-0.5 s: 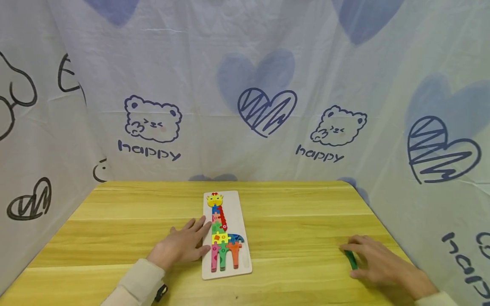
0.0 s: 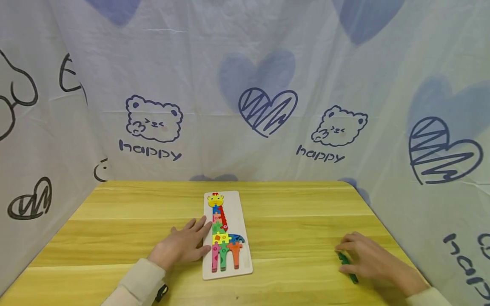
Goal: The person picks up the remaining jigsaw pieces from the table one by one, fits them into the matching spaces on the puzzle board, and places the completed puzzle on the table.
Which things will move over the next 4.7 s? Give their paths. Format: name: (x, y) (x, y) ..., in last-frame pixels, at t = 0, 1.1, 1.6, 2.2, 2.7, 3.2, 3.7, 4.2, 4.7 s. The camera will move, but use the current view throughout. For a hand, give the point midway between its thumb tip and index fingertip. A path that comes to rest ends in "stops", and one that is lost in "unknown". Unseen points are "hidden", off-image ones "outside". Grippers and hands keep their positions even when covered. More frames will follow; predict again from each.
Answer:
dark green giraffe leg puzzle piece: (348, 264) (345, 267) (316, 257) (269, 250) (249, 250) (246, 254) stops
right hand: (330, 254) (332, 262) (305, 254) (262, 246) (242, 245) (239, 250) stops

